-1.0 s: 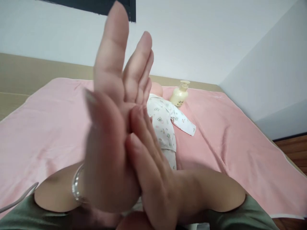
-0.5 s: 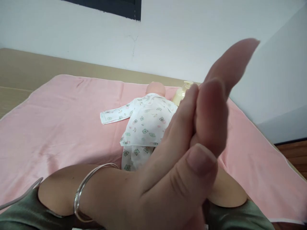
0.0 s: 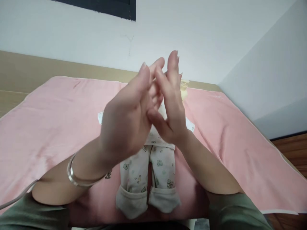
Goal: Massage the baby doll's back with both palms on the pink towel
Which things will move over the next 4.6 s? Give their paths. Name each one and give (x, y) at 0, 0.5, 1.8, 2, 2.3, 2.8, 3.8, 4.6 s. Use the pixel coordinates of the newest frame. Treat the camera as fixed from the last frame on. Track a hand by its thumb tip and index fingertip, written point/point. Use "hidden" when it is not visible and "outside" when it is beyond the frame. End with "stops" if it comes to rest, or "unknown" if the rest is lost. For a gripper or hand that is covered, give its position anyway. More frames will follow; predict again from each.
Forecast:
baby doll in white patterned pajamas: (150, 146) (149, 135) stops
left hand: (137, 68)/(170, 62) (145, 100)/(150, 95) (141, 104)/(147, 98) (141, 104)/(147, 99) (143, 103)/(148, 99) (144, 103)/(148, 99) (142, 104)/(147, 99) (150, 111)/(153, 99)
right hand: (154, 104)/(147, 69) (151, 107)/(146, 99) (150, 107)/(147, 98) (148, 113)/(147, 101) (150, 109)/(141, 101) (148, 110)/(143, 98) (148, 111)/(143, 101) (155, 102)/(157, 96)

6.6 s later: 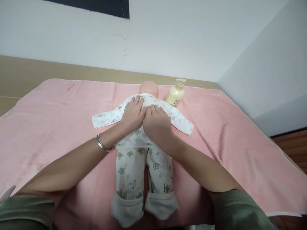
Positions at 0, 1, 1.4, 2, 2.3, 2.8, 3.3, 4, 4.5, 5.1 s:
left hand: (144, 106)/(143, 99) (143, 104)/(142, 98) (144, 107)/(144, 100) (142, 107)/(143, 101) (143, 106)/(144, 100) (143, 108)/(147, 107) (145, 110)/(148, 109) (145, 109)/(146, 112) (143, 104)/(140, 97) (142, 104)/(141, 98)
right hand: (148, 114)/(146, 106) (151, 105)/(152, 96) (151, 105)/(151, 97) (147, 108)/(149, 99) (148, 109)/(151, 101) (150, 107)/(153, 102) (150, 102)/(152, 97) (149, 104)/(151, 94) (147, 108)/(149, 99) (146, 108)/(149, 99)

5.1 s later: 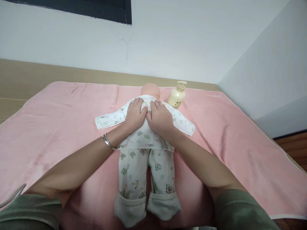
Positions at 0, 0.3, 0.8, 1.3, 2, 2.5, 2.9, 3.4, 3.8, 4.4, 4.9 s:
left hand: (144, 106)/(143, 100) (147, 109)/(147, 107) (146, 105)/(147, 106) (145, 104)/(147, 106) (145, 104)/(144, 101) (147, 109)/(147, 106) (144, 105)/(145, 106) (144, 105)/(148, 107) (146, 109)/(148, 111) (147, 111)/(147, 109) unknown
right hand: (148, 109)/(150, 100) (155, 102)/(154, 101) (151, 110)/(152, 108) (149, 113)/(151, 108) (148, 111)/(148, 104) (152, 105)/(152, 100) (149, 112)/(147, 106) (149, 115)/(145, 106) (150, 107)/(151, 100) (153, 105)/(153, 98) (150, 109)/(148, 103)

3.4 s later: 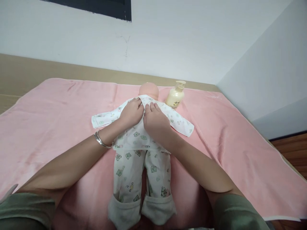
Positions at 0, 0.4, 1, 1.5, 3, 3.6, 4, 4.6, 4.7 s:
left hand: (142, 104)/(147, 106) (144, 109)/(146, 110) (145, 110)/(145, 109) unknown
right hand: (147, 114)/(144, 106) (148, 107)/(149, 99) (151, 105)/(151, 97) (148, 109)/(146, 102) (148, 110)/(150, 100) (148, 108)/(150, 99) (150, 107)/(149, 101) (148, 111)/(146, 104) (149, 109)/(147, 103)

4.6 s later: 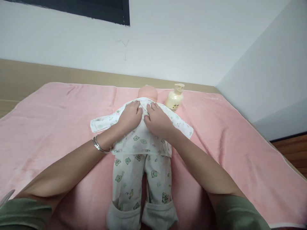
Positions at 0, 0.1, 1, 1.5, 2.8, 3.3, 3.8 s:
baby doll in white patterned pajamas: (143, 142) (143, 143) (143, 143) (143, 143) (145, 144) (155, 149) (155, 149)
left hand: (140, 108)/(143, 109) (140, 110)/(143, 108) (140, 109)/(144, 102) (139, 109)/(144, 103) (140, 107)/(139, 98) (160, 75)/(168, 84) unknown
right hand: (147, 115)/(145, 107) (148, 112)/(146, 106) (147, 111)/(145, 102) (147, 111)/(143, 104) (200, 76)/(194, 61) (185, 77)/(185, 63) (170, 89)/(170, 80)

